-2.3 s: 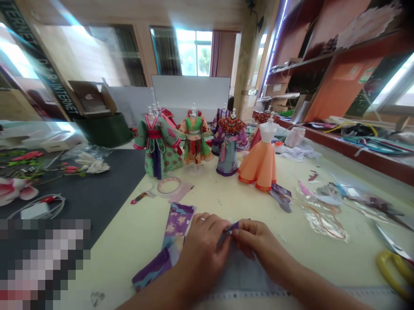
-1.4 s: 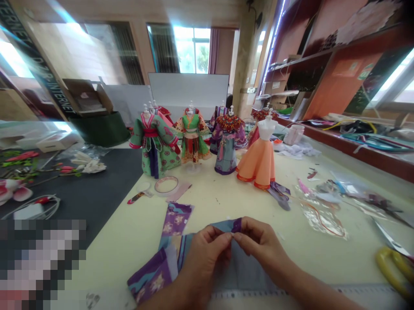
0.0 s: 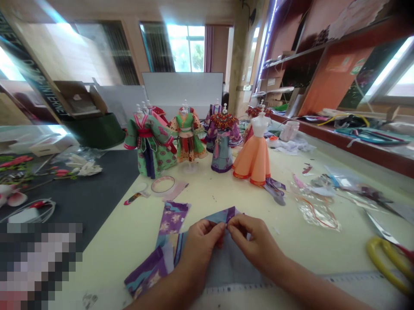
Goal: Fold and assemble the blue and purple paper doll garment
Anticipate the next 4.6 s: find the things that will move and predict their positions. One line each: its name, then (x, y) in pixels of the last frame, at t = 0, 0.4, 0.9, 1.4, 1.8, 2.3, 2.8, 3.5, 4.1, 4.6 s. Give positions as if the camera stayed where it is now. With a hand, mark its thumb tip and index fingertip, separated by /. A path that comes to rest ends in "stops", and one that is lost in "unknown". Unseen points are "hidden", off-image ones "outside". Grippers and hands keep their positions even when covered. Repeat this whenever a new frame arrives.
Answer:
right hand: (231, 227)/(231, 237) (231, 228)/(233, 237) (232, 229)/(233, 238) (232, 228)/(232, 237) (233, 227)/(233, 235) (233, 229)/(235, 239) (235, 233)/(239, 241) (236, 231)/(237, 238) (235, 233)/(237, 241) (233, 228)/(230, 234)

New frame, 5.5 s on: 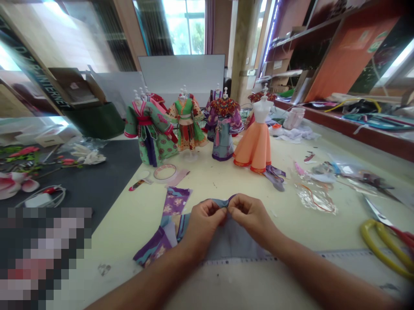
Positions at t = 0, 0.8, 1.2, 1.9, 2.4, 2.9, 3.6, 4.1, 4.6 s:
left hand: (227, 210)/(223, 217) (224, 210)/(220, 219) (227, 208)/(222, 217) (221, 202)/(219, 208) (222, 204)/(222, 208) (227, 212)/(225, 217) (228, 213)/(225, 219) (224, 210)/(221, 218) (227, 214)/(224, 219)
right hand: (233, 210)/(233, 213) (232, 210)/(230, 215) (232, 209)/(233, 214) (238, 202)/(239, 205) (252, 253)/(241, 257) (232, 211)/(237, 222) (232, 215)/(235, 223) (238, 220)/(236, 226) (243, 245)/(235, 248)

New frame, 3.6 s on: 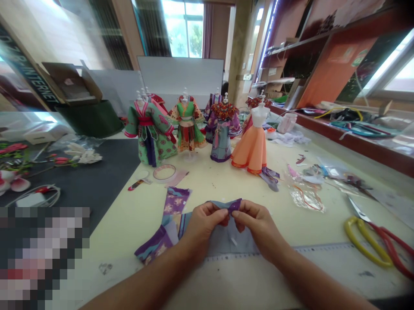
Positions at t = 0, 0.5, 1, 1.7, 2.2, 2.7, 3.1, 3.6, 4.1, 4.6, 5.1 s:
blue and purple doll garment: (215, 230) (215, 232) (215, 234) (220, 236) (205, 222) (202, 229) (204, 229) (205, 229) (206, 221) (207, 217) (209, 216)
left hand: (228, 211)/(226, 217) (225, 208)/(222, 216) (228, 212)/(225, 217) (231, 215)/(229, 221) (243, 232)/(245, 239) (205, 265)/(207, 265) (194, 241)/(198, 239) (193, 220)/(195, 215) (197, 203)/(195, 209) (204, 207)/(206, 206) (205, 203)/(204, 207)
right hand: (232, 212)/(235, 220) (238, 217)/(236, 223) (241, 242)/(234, 244) (247, 234)/(244, 238) (247, 215)/(251, 221) (256, 222)/(258, 218) (257, 221)/(256, 217) (252, 221)/(251, 220) (251, 215)/(250, 215) (244, 205)/(243, 204) (248, 203)/(246, 201)

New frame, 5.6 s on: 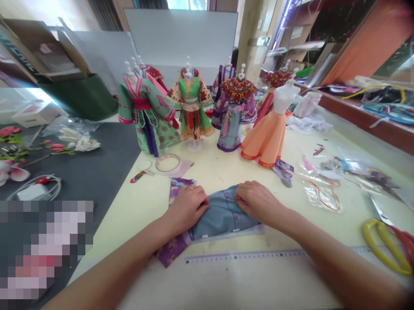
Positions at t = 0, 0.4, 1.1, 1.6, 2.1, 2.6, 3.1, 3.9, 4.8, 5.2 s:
blue and purple doll garment: (215, 214) (214, 212) (220, 200) (220, 201) (206, 216) stops
left hand: (207, 205)/(206, 207) (208, 201)/(206, 205) (226, 220)/(223, 225) (223, 215)/(223, 218) (244, 234)/(248, 241) (237, 217)/(236, 225) (238, 217)/(238, 229) (235, 215)/(240, 228) (238, 221)/(240, 234) (238, 219)/(242, 232)
right hand: (240, 198)/(240, 203) (236, 190)/(237, 195) (237, 189)/(236, 190) (236, 221)/(234, 220) (242, 217)/(237, 221) (242, 218)/(236, 219) (245, 219)/(238, 221) (248, 219)/(239, 221) (249, 220)/(242, 224) (249, 217)/(242, 221)

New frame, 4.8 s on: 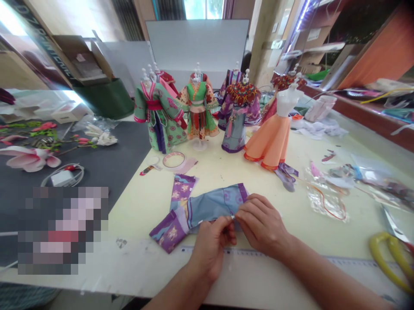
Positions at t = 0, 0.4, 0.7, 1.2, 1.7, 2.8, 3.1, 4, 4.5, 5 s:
left hand: (233, 216)/(233, 229) (233, 215)/(235, 227) (232, 214)/(233, 224) (230, 213)/(230, 231) (233, 218)/(232, 237) (235, 224)/(233, 240) (235, 221)/(233, 238) (234, 222)/(232, 236) (234, 222)/(232, 235) (231, 223)/(230, 233)
right hand: (242, 217)/(236, 220) (243, 214)/(236, 218) (244, 214)/(237, 217) (242, 219)/(242, 223) (237, 222)/(241, 231) (238, 226)/(240, 233) (235, 223)/(239, 229) (237, 223)/(238, 227) stops

